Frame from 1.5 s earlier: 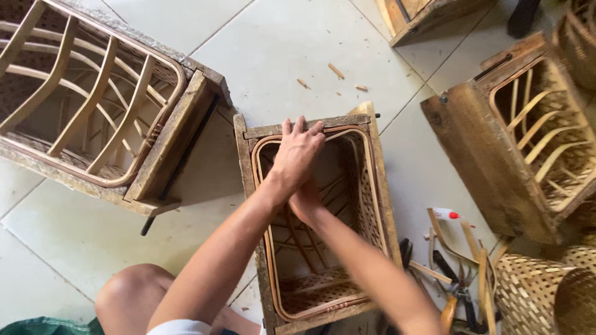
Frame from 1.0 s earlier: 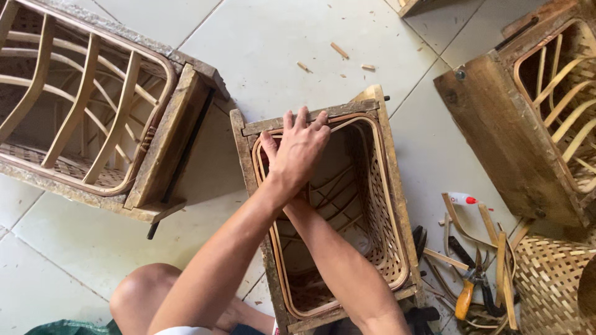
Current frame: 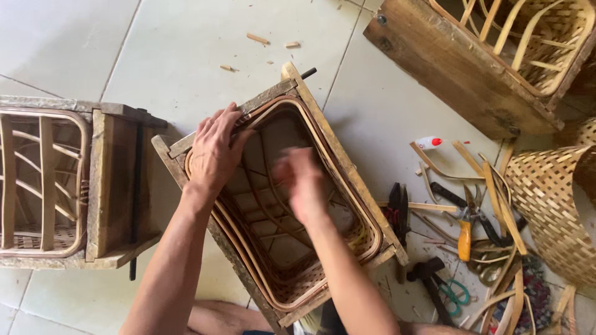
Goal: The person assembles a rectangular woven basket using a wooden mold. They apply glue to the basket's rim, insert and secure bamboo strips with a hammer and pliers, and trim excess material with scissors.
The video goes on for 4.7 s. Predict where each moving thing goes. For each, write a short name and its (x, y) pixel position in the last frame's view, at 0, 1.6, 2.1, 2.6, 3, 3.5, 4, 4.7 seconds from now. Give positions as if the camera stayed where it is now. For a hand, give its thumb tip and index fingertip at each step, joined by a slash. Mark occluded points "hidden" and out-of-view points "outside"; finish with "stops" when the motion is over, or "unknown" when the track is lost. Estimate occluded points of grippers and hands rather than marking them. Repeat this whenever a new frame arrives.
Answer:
wooden mold with woven basket: (279, 200) hidden (275, 193) (276, 198) (284, 198) (283, 196) (278, 195) (300, 161)
long bamboo strip: (498, 200) (506, 213) (515, 173) (353, 166) (338, 172) (336, 178) (273, 153) (273, 153)
right hand: (290, 155)/(274, 156) (467, 157)/(469, 146) (491, 119)/(515, 79) (312, 119)/(304, 99) (289, 127)/(280, 111) (281, 140)/(272, 125) (363, 241)/(370, 194) (413, 151)/(417, 139)

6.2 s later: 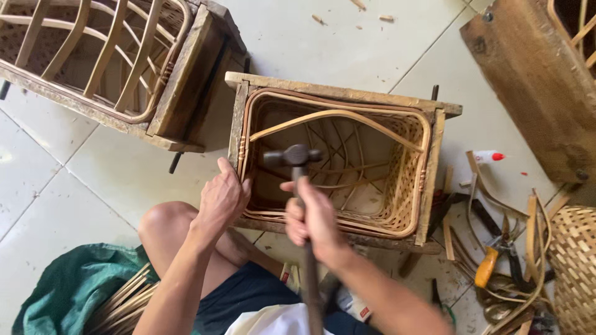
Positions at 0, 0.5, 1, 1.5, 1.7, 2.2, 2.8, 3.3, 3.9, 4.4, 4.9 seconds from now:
wooden mold with woven basket: (335, 163) (335, 162) (337, 156) (329, 150) (322, 145) (328, 154) (327, 155) (303, 162) (303, 164) (302, 162) (328, 155)
hammer: (303, 219) (285, 226) (293, 214) (266, 158) (295, 134) (296, 108) (285, 117) (493, 270) (442, 298) (448, 300) (444, 287)
left hand: (248, 178)/(227, 173) (248, 179)/(227, 172) (253, 175)/(225, 151) (242, 163)/(212, 135) (257, 167)/(214, 136) (257, 147)/(239, 142) (258, 147)/(236, 134) (344, 256)/(345, 221) (336, 249)/(341, 219) (338, 251)/(344, 223) (339, 238)/(347, 222)
right hand: (306, 179)/(282, 188) (281, 178)/(264, 191) (283, 173)/(268, 181) (248, 155)/(250, 129) (277, 118)/(285, 98) (276, 89)/(281, 82) (265, 100)/(264, 76) (474, 262)/(465, 270) (423, 281)/(425, 264) (428, 285)/(437, 262) (428, 291)/(436, 283)

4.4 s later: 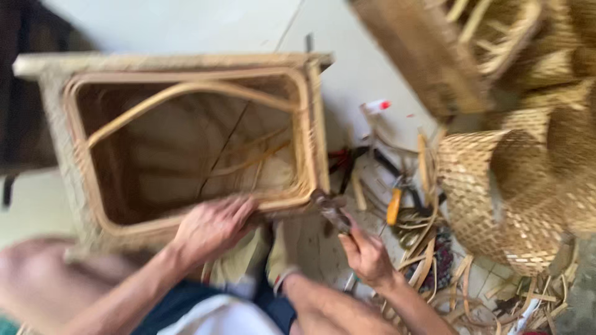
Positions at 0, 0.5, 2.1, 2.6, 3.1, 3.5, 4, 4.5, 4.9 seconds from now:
wooden mold with woven basket: (186, 149) (224, 132) hidden (202, 136) (218, 139) (232, 132) (176, 153) (178, 146) (192, 144)
hammer: (356, 242) (358, 229) (343, 265) stops
long bamboo strip: (424, 167) hidden (495, 162) (202, 52) (185, 128) (205, 133) (158, 144) (201, 124) (201, 124)
short bamboo strip: (384, 140) (384, 140) (384, 140) (384, 140) (384, 140) (384, 140) (384, 140) (372, 130) (379, 133)
left hand: (252, 230)/(251, 201) (250, 216)/(254, 199) unknown
right hand: (340, 234)/(342, 212) (349, 236)/(353, 227) (477, 161)/(486, 160) (174, 70)/(145, 41) (141, 135)/(118, 122) (140, 143)/(125, 137) (118, 161)/(124, 125) (368, 119)/(375, 117) (374, 118)/(377, 117)

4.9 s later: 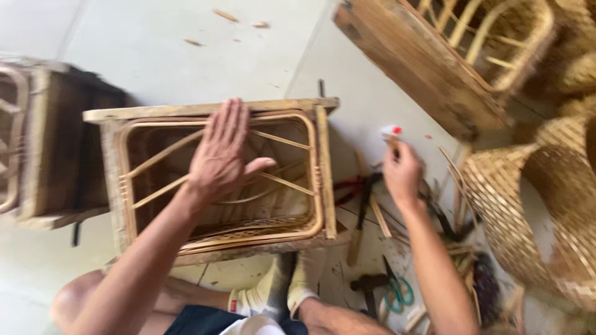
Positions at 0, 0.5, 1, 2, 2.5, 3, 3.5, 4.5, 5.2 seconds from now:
wooden mold with woven basket: (222, 181) (237, 181) (207, 184) (246, 180) (243, 185) (228, 193) (225, 183) (236, 188) (209, 187)
knife with wooden handle: (359, 225) (359, 225) (359, 225) (311, 92) (266, 38) (395, 111) (397, 245) (287, 60) (387, 279)
short bamboo strip: (396, 158) (361, 192) (413, 198) (386, 187) stops
left hand: (273, 165)/(242, 106) (269, 120)/(240, 89) (262, 134)/(228, 112) (252, 132)/(217, 102) (250, 136)/(217, 104) (244, 129)/(212, 112) (235, 136)/(200, 103) (243, 136)/(206, 115) (229, 135)/(194, 114)
right hand: (389, 144)/(392, 142) (348, 148)/(342, 135) (378, 203)/(384, 195) (284, 103)/(288, 103) (255, 86)/(268, 91) (391, 128)/(386, 115) (389, 238)/(388, 230) (269, 93)/(277, 99) (381, 230)/(387, 234)

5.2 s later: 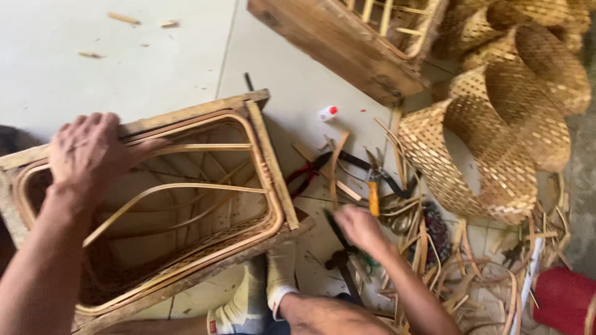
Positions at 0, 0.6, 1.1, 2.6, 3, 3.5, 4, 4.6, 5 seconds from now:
wooden mold with woven basket: (154, 209) (161, 205) (168, 213) (171, 211) (157, 214) (168, 201) (171, 211) (177, 210) (170, 211)
knife with wooden handle: (352, 247) (351, 227) stops
short bamboo strip: (335, 166) (360, 144) (267, 173) (255, 169) (252, 182) (252, 169) stops
short bamboo strip: hidden (336, 159) (336, 159) (336, 159) (336, 159) (349, 143) (242, 178) (235, 183) (236, 191)
left hand: (161, 148)/(112, 134) (232, 266)/(222, 239) (245, 269)/(237, 248) (204, 139)/(197, 98) (184, 146)/(210, 120) (208, 232)/(198, 195) (218, 288)/(215, 256) (216, 272)/(211, 244) (170, 153)/(193, 125)
right hand: (338, 204)/(345, 206) (357, 115)/(348, 111) (260, 137)/(250, 120) (237, 149)/(230, 134) (223, 155)/(217, 138) (339, 128)/(341, 127) (230, 139)/(227, 112) (211, 152)/(205, 134) (202, 157)/(197, 141)

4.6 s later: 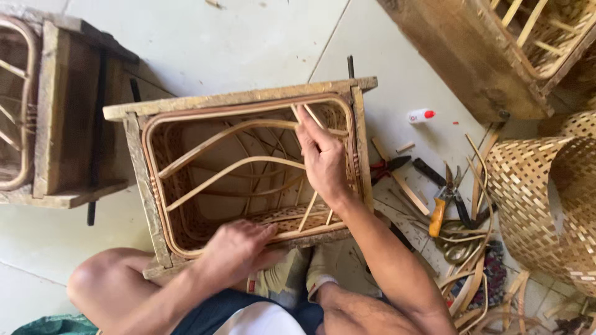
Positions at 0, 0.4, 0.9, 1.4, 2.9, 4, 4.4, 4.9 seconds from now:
wooden mold with woven basket: (250, 175) (244, 174) (247, 176) (244, 169) (265, 172) (243, 168) (238, 163) (243, 165)
short bamboo strip: (402, 181) (402, 181) (402, 181) (402, 174) (276, 166) (274, 183) stops
left hand: (269, 244)/(272, 217) (258, 119)/(289, 98) (250, 192)/(257, 164) (237, 261)/(242, 229) (234, 190)/(231, 161) (206, 244)/(205, 213) (210, 256)/(216, 235) (215, 262)/(214, 240)
right hand: (300, 130)/(300, 110) (288, 131)/(287, 114) (381, 134)/(384, 131) (377, 137)/(389, 134) (264, 133)/(264, 109) (444, 190)/(450, 181) (406, 206)/(411, 207) (421, 235)/(422, 235)

